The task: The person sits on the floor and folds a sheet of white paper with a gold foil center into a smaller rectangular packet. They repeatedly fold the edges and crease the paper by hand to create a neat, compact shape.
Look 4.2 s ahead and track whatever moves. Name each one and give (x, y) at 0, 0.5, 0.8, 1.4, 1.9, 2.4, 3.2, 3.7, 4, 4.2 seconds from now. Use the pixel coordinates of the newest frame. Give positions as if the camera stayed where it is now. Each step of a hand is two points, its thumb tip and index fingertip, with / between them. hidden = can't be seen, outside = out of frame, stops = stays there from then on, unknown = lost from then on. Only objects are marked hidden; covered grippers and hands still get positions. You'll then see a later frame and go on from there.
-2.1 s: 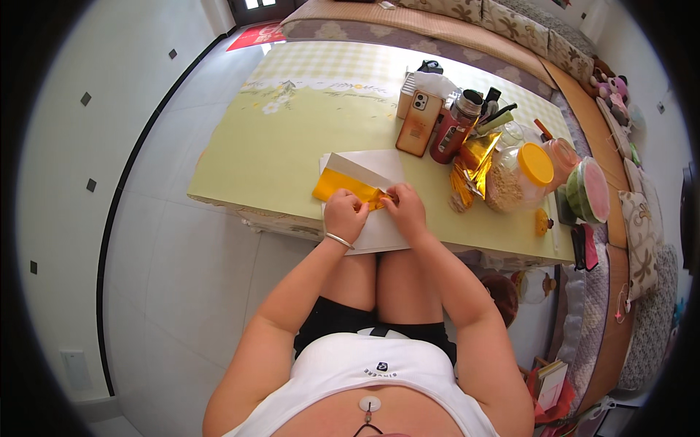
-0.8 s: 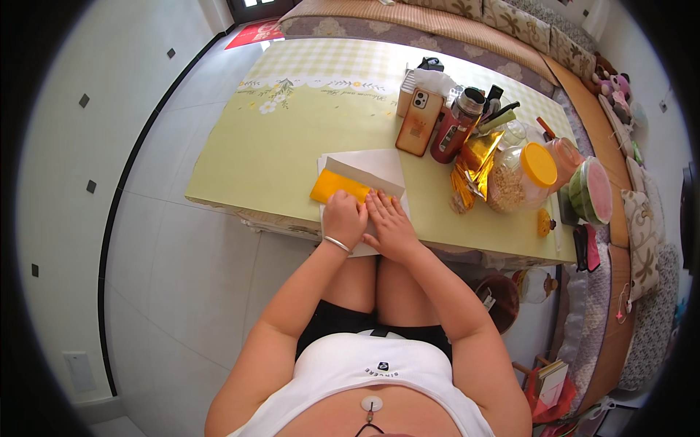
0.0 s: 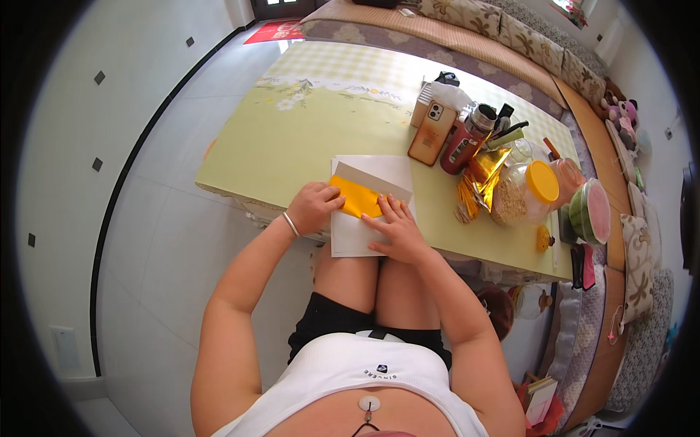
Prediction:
gold foil paper sheet with white back: (363, 192) (360, 201) (368, 201) (367, 203) (367, 203) (370, 200) (371, 205) (373, 214) stops
left hand: (333, 207)/(341, 199) (336, 216)/(341, 211) (356, 230)/(357, 225) (342, 218)/(333, 218) (341, 218)/(334, 219) (348, 224)/(350, 215) (353, 214)/(345, 196) (361, 210)/(359, 201) (359, 227)/(356, 209) (346, 231)/(346, 215)
right hand: (371, 246)/(363, 218) (379, 243)/(367, 224) (374, 230)/(376, 223) (369, 218)/(376, 220) (370, 220)/(376, 220) (370, 221)/(362, 208) (387, 188)/(378, 166) (376, 204)/(364, 191) (384, 214)/(382, 187) (391, 212)/(387, 184)

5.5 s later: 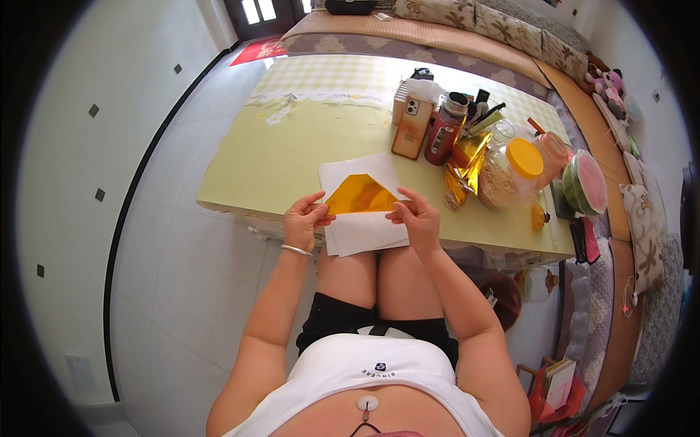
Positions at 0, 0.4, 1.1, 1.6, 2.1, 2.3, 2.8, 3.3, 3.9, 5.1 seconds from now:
gold foil paper sheet with white back: (360, 197) (386, 203) (469, 159) stops
gold foil paper sheet with white back: (362, 223) (362, 223) (362, 223) (362, 223) (361, 201) (360, 200) (357, 198) (363, 198) stops
left hand: (323, 204)/(324, 198) (351, 207)/(351, 206) (453, 165)/(450, 171) (406, 180)/(400, 182) (352, 253)/(346, 232) (348, 250)/(345, 230) (333, 231)/(333, 215) (332, 207)/(322, 192) (332, 208)/(320, 191) (340, 208)/(347, 196)
right hand: (397, 203)/(394, 196) (427, 205)/(423, 204) (480, 218)/(473, 216) (430, 228)/(431, 214) (394, 243)/(387, 225) (395, 234)/(391, 224) (391, 227)/(388, 219) (395, 204)/(402, 210) stops

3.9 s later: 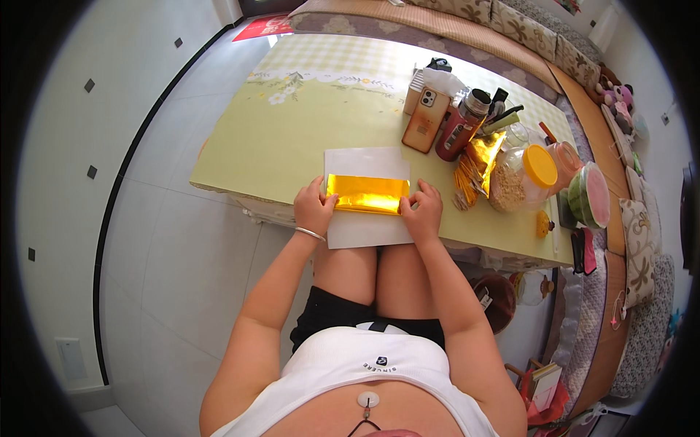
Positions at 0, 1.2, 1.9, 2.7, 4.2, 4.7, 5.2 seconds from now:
left hand: (335, 198)/(323, 179) (344, 199)/(351, 186) (326, 205)/(323, 180) (334, 177)/(335, 173) (332, 176)/(329, 175) (332, 180)/(331, 182) (329, 193)/(324, 191)
right hand: (404, 199)/(412, 205) (402, 201)/(410, 201) (406, 220)/(418, 197) (404, 184)/(401, 183) (405, 193)/(406, 200) (406, 192)/(405, 199) (401, 201)/(406, 207)

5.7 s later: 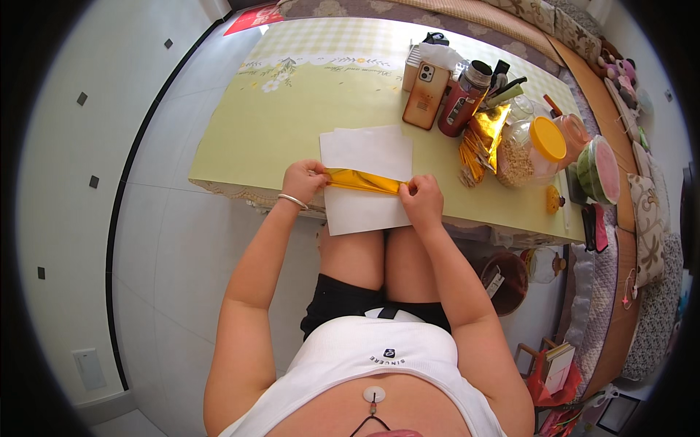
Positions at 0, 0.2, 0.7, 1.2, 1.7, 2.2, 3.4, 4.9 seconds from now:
left hand: (328, 178)/(326, 173) (326, 173)/(326, 167) (336, 164)/(335, 162) (331, 163)/(330, 161) (331, 166)/(324, 164) (338, 165)/(337, 163) (372, 190)/(365, 185) (341, 174)/(336, 174)
right hand: (404, 185)/(411, 191) (403, 186)/(410, 192) (403, 186)/(410, 192) (402, 185)/(409, 190) (402, 186)/(409, 191) (398, 185)/(402, 171) (400, 196)/(400, 194) (391, 163)/(401, 165)

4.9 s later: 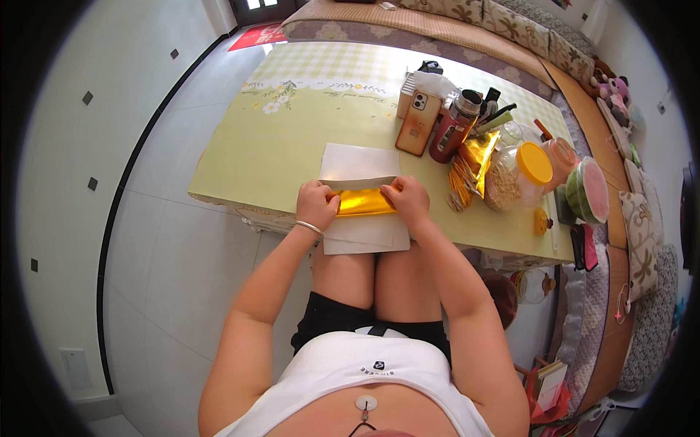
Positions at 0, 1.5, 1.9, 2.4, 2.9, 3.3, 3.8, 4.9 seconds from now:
left hand: (335, 197)/(330, 197) (374, 235)/(372, 197) (343, 220)/(343, 192) (370, 209)/(364, 211) (363, 208)/(359, 214) (363, 207)/(357, 214) (321, 219)/(329, 209) (336, 213)/(326, 218)
right hand: (383, 188)/(392, 190) (370, 214)/(375, 186) (397, 215)/(394, 198) (382, 204)/(383, 201) (376, 221)/(369, 200) (364, 236)/(366, 199) (370, 247)/(354, 219) (361, 219)/(367, 219)

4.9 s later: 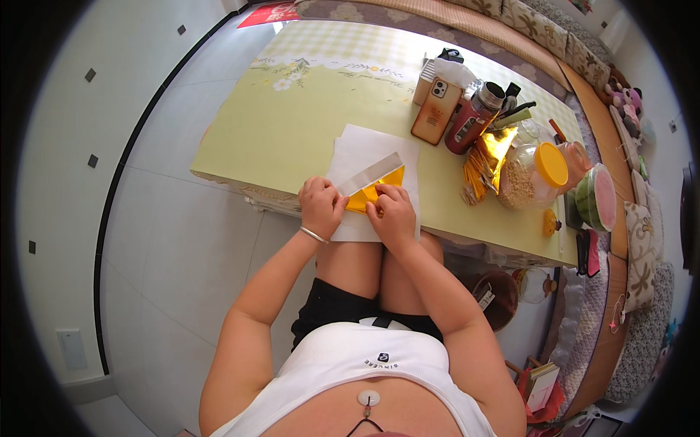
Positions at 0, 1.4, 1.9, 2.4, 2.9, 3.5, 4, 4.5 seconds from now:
gold foil paper sheet with white back: (373, 186) (380, 193) (379, 196) (367, 176) (368, 175) (378, 191) (487, 151) (504, 155)
left hand: (345, 197)/(335, 202) (367, 207)/(367, 190) (353, 210)/(355, 194) (334, 186)/(334, 181) (324, 179)/(326, 176) (335, 199)/(335, 197) (440, 162)/(437, 165) (481, 162)/(477, 171)
right hand: (371, 206)/(378, 206) (394, 192)/(382, 175) (401, 194)/(393, 171) (399, 176)/(398, 169) (403, 177)/(399, 173) (410, 191)/(408, 188) (474, 199)/(463, 197) (470, 212)/(461, 212)

